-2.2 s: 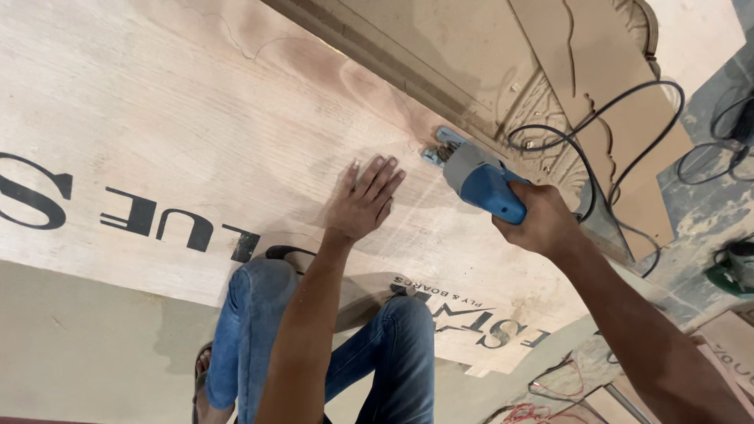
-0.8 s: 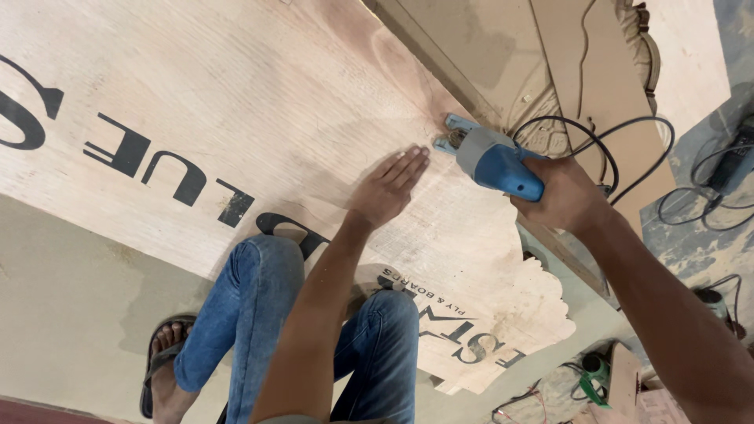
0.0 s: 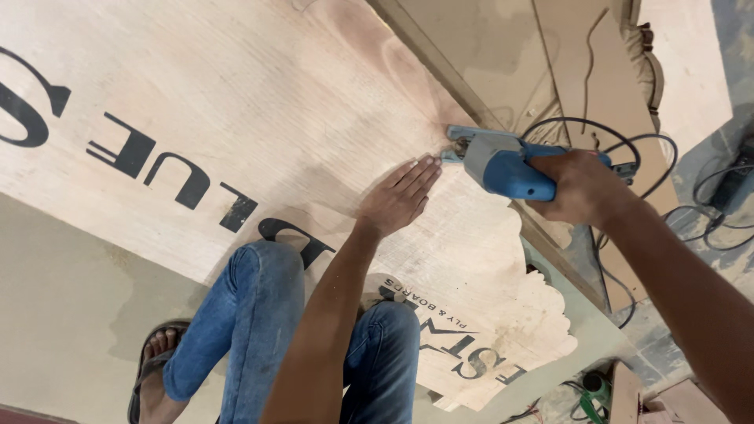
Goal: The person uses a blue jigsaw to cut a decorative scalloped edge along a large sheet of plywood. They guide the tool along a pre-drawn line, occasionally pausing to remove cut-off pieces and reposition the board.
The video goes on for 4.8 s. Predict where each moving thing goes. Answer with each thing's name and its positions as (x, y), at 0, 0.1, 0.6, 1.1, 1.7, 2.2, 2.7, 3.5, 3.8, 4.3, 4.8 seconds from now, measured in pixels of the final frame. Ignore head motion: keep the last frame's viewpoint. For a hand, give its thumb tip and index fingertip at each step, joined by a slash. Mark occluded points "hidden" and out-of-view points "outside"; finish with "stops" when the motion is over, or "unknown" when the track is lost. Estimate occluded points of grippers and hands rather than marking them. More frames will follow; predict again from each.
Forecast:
left hand: (427, 196)/(437, 166) (428, 196)/(438, 167) (428, 197)/(440, 169) (428, 197)/(437, 166) (450, 167)/(448, 121) (450, 168)/(445, 124) (448, 166)/(444, 125) (442, 168)/(444, 126) (441, 165)/(445, 123) stops
right hand: (532, 198)/(534, 179) (533, 196)/(538, 182) (550, 189)/(536, 161) (530, 204)/(527, 175) (544, 195)/(534, 177) (540, 192)/(536, 175) (537, 190)/(534, 175) (533, 201)/(528, 180) (526, 203)/(525, 187) (525, 208)/(520, 185) (516, 214)/(518, 197)

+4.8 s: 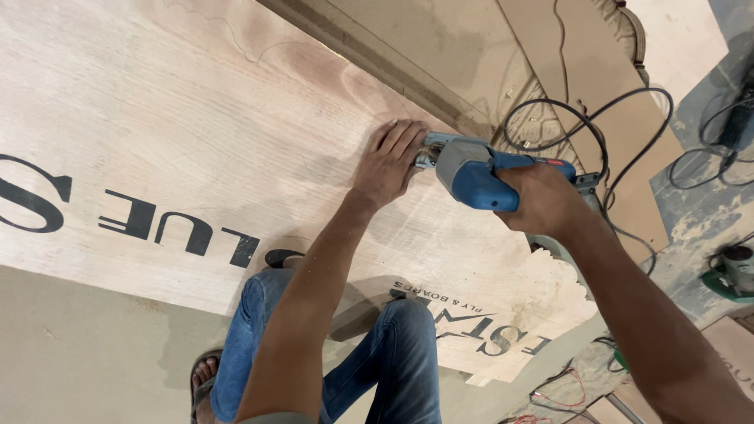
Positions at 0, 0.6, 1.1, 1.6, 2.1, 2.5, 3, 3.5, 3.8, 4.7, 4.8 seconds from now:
blue corded jigsaw: (479, 175) (477, 180) (473, 182) (467, 185) (466, 184) (464, 184) (465, 183) (465, 179) (465, 177) (471, 166) (475, 164)
left hand: (420, 168)/(425, 129) (418, 166)/(429, 128) (396, 191)/(406, 162) stops
right hand: (501, 209)/(501, 192) (497, 211)/(497, 189) (492, 213)/(495, 195) (483, 218)/(491, 207) (479, 217)/(484, 201) (476, 216)/(482, 200) (475, 212)/(482, 198) (484, 212)/(488, 199) (487, 208)/(494, 199) (498, 197)/(501, 182) (505, 197)/(500, 168)

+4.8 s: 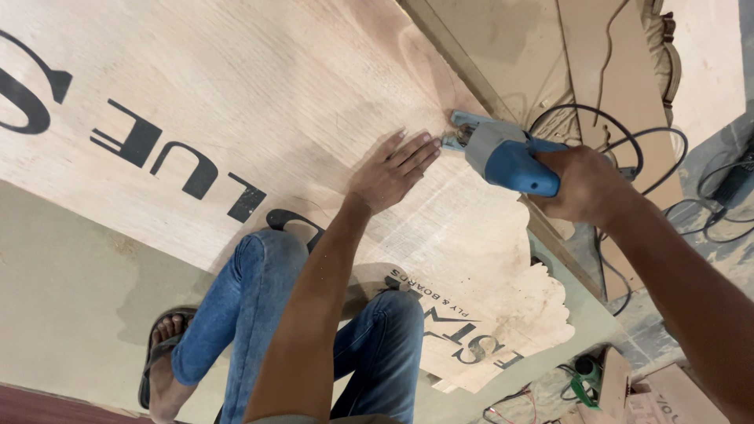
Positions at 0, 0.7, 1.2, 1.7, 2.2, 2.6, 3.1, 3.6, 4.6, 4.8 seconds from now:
blue corded jigsaw: (509, 160) (514, 155) (518, 145) (520, 140) (516, 135) (517, 135) (516, 132) (515, 136) (516, 143) (514, 147)
left hand: (421, 174)/(437, 149) (421, 176)/(438, 150) (422, 178)/(439, 154) (423, 177)/(441, 154) (421, 177)/(438, 154) (423, 177)/(440, 153) (422, 176)/(437, 151) (418, 176)/(435, 151) (397, 168)/(379, 136) (398, 169)/(380, 137)
right hand: (533, 200)/(534, 169) (544, 187)/(549, 176) (556, 182)/(543, 155) (559, 171)/(540, 146) (552, 151)/(537, 131) (554, 160)/(536, 126) (545, 166)/(532, 128) (546, 161)/(529, 139) (537, 183)/(522, 158) (532, 190)/(514, 161)

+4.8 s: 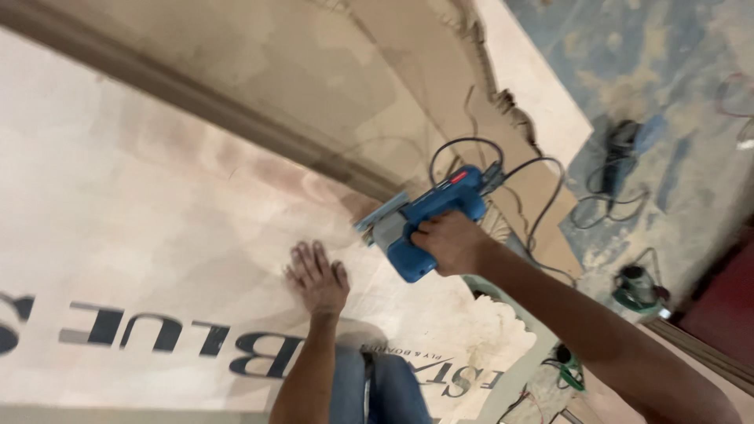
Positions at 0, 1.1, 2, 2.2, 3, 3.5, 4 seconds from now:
blue corded jigsaw: (418, 232) (417, 226) (405, 220) stops
left hand: (339, 262)/(316, 242) (338, 254)/(318, 233) (286, 255)/(257, 262) (283, 259)/(253, 269) (384, 223)/(382, 223) (381, 223)/(381, 223) (374, 240)/(353, 255)
right hand: (441, 262)/(422, 242) (453, 252)/(427, 227) (435, 224)/(425, 211) (440, 225)/(429, 213) stops

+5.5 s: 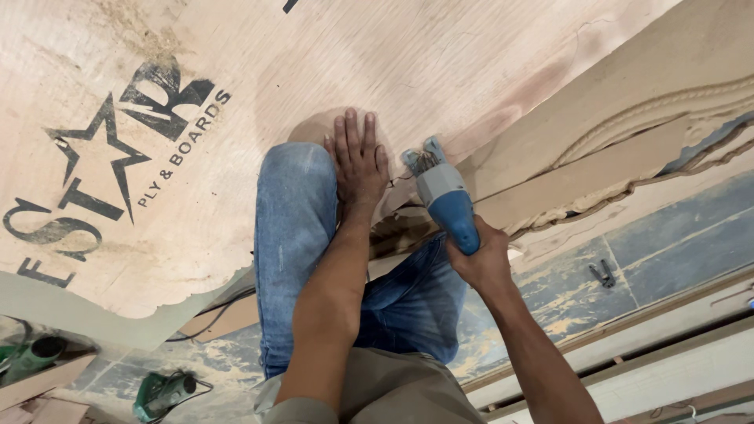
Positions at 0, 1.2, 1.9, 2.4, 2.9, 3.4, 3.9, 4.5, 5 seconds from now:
blue corded jigsaw: (445, 198) (454, 192) (454, 189) (453, 191) (452, 190) (448, 195) (439, 205) (428, 204) (424, 205)
left hand: (381, 148)/(371, 115) (386, 143)/(374, 109) (387, 142)/(375, 110) (387, 142)/(374, 110) (386, 143)/(375, 111) (382, 145)/(371, 111) (377, 146)/(365, 113) (371, 146)/(358, 114) (367, 148)/(352, 116)
right hand: (450, 236)/(458, 228) (468, 225)/(477, 212) (470, 223)/(479, 211) (466, 224)/(475, 216) (466, 226)/(475, 215) (452, 230)/(460, 221) (434, 235)/(443, 223) (416, 234)/(420, 229) (407, 230)/(411, 237)

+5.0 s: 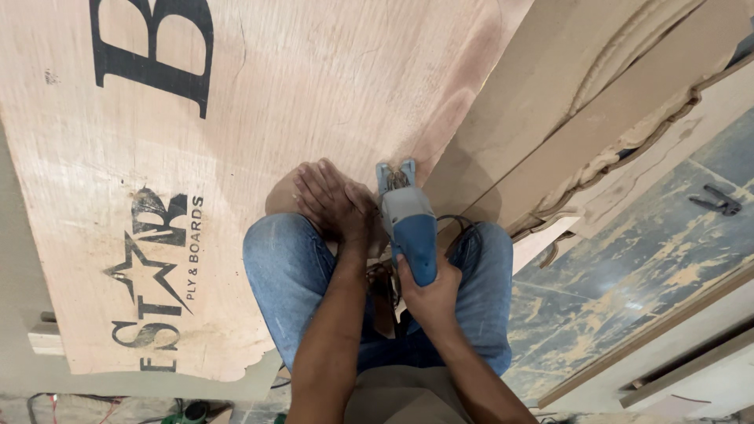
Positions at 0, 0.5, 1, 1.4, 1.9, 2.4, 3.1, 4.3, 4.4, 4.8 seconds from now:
blue corded jigsaw: (410, 224) (409, 220) (408, 220) (409, 218) (408, 218) (408, 223) (408, 222) (556, 226) (567, 208) (575, 212)
right hand: (399, 256)/(408, 260) (395, 255)/(403, 263) (393, 253)/(399, 263) (394, 252)/(401, 258) (394, 253)/(401, 260) (392, 256)/(400, 256) (392, 255)/(399, 259) (543, 267)/(549, 261) (555, 244)/(564, 234) (569, 236)/(579, 231)

